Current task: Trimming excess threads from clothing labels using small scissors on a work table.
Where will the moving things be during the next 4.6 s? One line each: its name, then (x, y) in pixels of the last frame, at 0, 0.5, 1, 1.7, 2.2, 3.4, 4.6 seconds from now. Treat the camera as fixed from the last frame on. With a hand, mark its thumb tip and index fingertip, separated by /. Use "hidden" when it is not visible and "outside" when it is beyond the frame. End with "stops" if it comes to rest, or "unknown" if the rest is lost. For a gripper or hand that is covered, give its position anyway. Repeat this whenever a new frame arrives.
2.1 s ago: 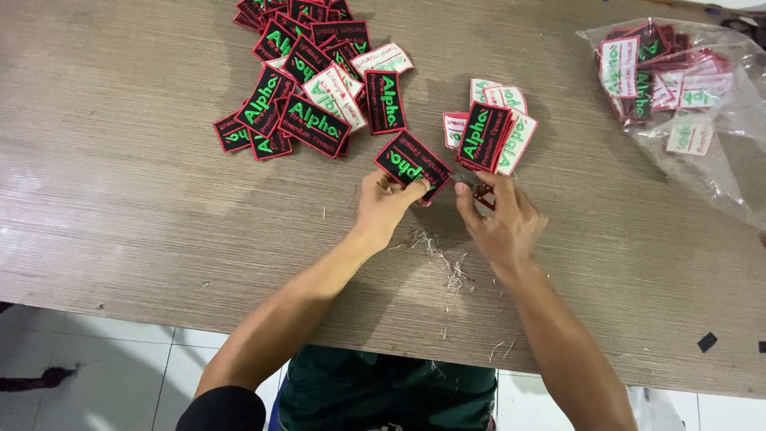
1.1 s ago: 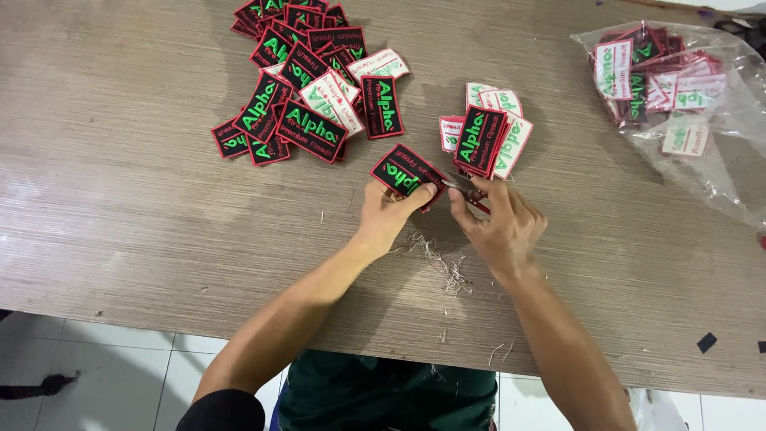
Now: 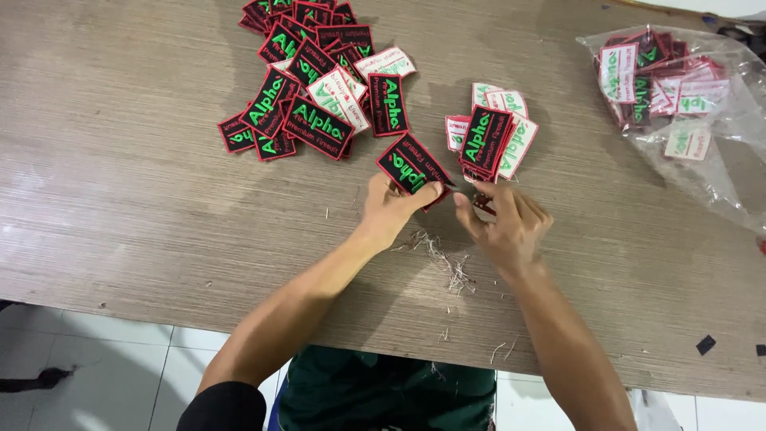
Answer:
red-handled thread snips: (475, 199) (476, 197) (472, 196) (478, 198) (490, 187) (507, 180) (519, 179)
black Alpha label with white back: (414, 170) (416, 171) (419, 172) (425, 176) (432, 184) (455, 168) (299, 92)
left hand: (439, 189)/(430, 176) (430, 184)/(425, 185) (432, 181)/(428, 190) (439, 185)/(435, 186) (445, 192)/(442, 188) (427, 173)/(420, 167) (377, 148)/(397, 155)
right hand: (461, 195)/(478, 188) (463, 194)/(484, 187) (459, 196)/(481, 190) (469, 195)/(483, 196) (474, 186)/(486, 170) (487, 175)/(486, 185) (501, 165)/(505, 169)

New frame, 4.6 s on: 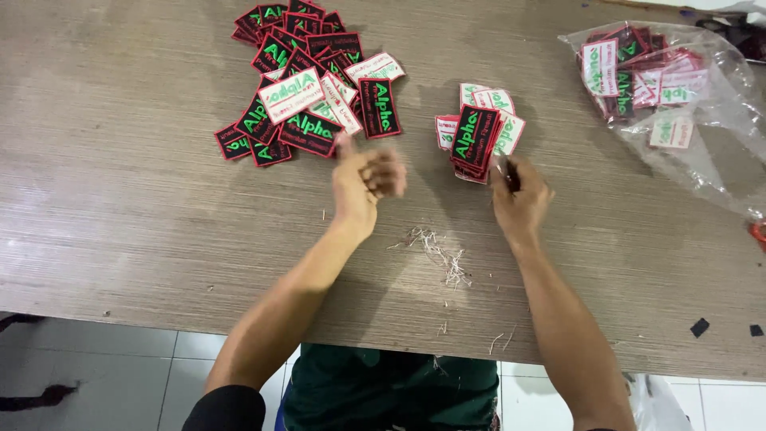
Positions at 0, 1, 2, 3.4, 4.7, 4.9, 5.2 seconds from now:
red-handled thread snips: (509, 174) (523, 168) (516, 169) (470, 200) stops
black Alpha label with white back: (475, 136) (483, 141) (429, 205) (424, 183) (429, 184) stops
left hand: (370, 148)/(389, 154) (432, 192)/(438, 181) (441, 199)/(431, 209) (423, 183)/(422, 195) (423, 191)/(424, 194) stops
right hand: (491, 161)/(495, 165) (502, 153)/(502, 155) (500, 163)/(486, 182) (454, 195)/(468, 192) stops

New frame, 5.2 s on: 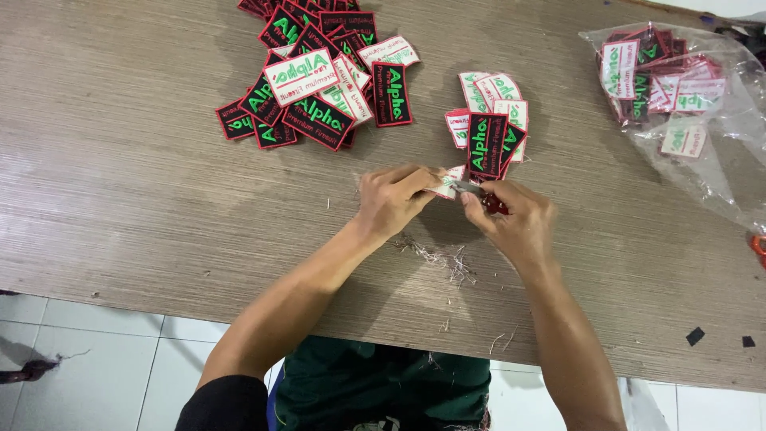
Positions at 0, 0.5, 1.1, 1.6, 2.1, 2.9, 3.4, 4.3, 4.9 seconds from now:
red-handled thread snips: (481, 195) (500, 193) (533, 181) (483, 192) (487, 190) (484, 200) (475, 199) (470, 182) (487, 189)
black Alpha label with white back: (445, 182) (447, 187) (434, 184) (444, 173) (450, 167) (452, 170) (435, 175) (434, 164) (437, 166)
left hand: (435, 187)/(437, 186) (439, 191)/(435, 187) (436, 168)/(428, 189) (433, 161)/(445, 166) (430, 151)/(441, 168) (437, 163)/(443, 157) (443, 181)/(437, 160) (442, 174)/(435, 150) (445, 174)/(436, 150)
right hand: (463, 192)/(480, 192) (481, 196)/(493, 184) (518, 164)/(492, 161) (463, 181)/(456, 195) (459, 180)/(458, 195) (460, 187)/(464, 213) (455, 188)/(462, 205) (460, 182)/(477, 180) (468, 185)/(465, 181)

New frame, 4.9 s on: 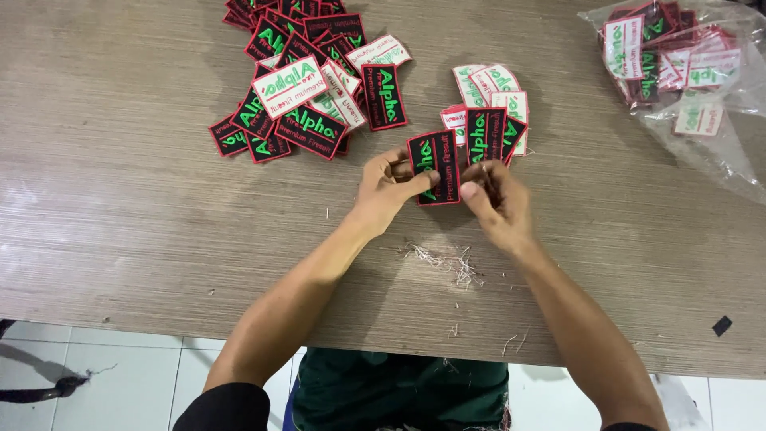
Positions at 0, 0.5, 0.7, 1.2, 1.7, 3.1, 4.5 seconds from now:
red-handled thread snips: (488, 188) (508, 183) (502, 181) (485, 185) (470, 176) (463, 181) (474, 185)
black Alpha label with white back: (434, 168) (461, 144) (456, 147) (453, 170) (452, 176) (447, 183) (447, 187)
left hand: (443, 176)/(433, 151) (457, 214)/(454, 168) (443, 183)/(445, 170) (441, 172)/(442, 165) (433, 173)/(443, 165) (433, 181)/(438, 180) (436, 186)/(441, 188)
right hand: (468, 185)/(466, 181) (482, 168)/(476, 177) (478, 171)/(475, 181) (478, 186)/(487, 173) (457, 179)/(479, 169) (455, 180)/(477, 179) (463, 187)/(480, 180)

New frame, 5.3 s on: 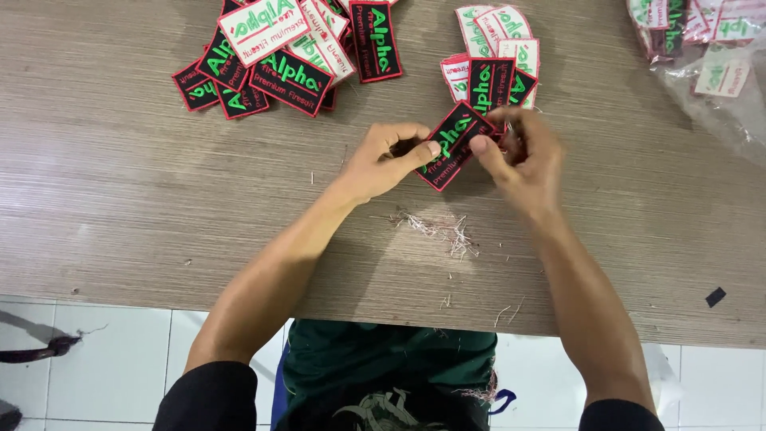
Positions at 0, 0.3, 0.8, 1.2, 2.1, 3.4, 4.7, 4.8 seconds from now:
red-handled thread snips: (512, 141) (524, 139) (533, 131) (537, 132) (559, 123) (542, 134) (452, 219) (472, 211)
black Alpha label with white back: (454, 145) (458, 139) (467, 132) (469, 131) (489, 130) (472, 132) (453, 138) (456, 132)
left hand: (434, 145)/(434, 149) (442, 178)/(446, 137) (428, 170)/(444, 131) (439, 162)/(444, 132) (440, 153)/(448, 144) (438, 187)/(444, 104) (439, 139)/(448, 122) (433, 131)/(446, 122)
right hand: (480, 134)/(493, 119) (491, 126)/(490, 135) (498, 113)/(496, 131) (505, 114)/(503, 130) (522, 109)/(525, 129) (511, 118)/(511, 128) (459, 173)/(443, 172) (462, 170)/(457, 168)

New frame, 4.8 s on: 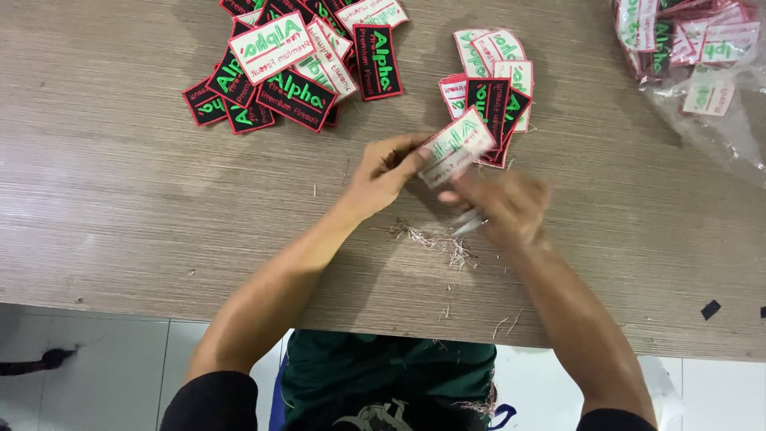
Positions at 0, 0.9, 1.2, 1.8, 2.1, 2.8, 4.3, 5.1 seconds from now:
red-handled thread snips: (470, 223) (481, 158) (481, 157) (475, 176) (466, 176) (469, 177) (461, 179) (460, 185)
left hand: (433, 146)/(445, 137) (426, 154)/(432, 134) (432, 155)/(438, 133) (434, 149)/(434, 127) (435, 150)/(435, 128) (435, 149)/(438, 127) (439, 151)/(443, 133) (445, 168)/(452, 154)
right hand: (460, 183)/(456, 182) (473, 161)/(492, 152) (470, 160)/(492, 150) (463, 175)/(480, 168) (462, 179)/(476, 173) (460, 174)/(477, 172) (456, 180)/(473, 176) (463, 172)/(462, 169)

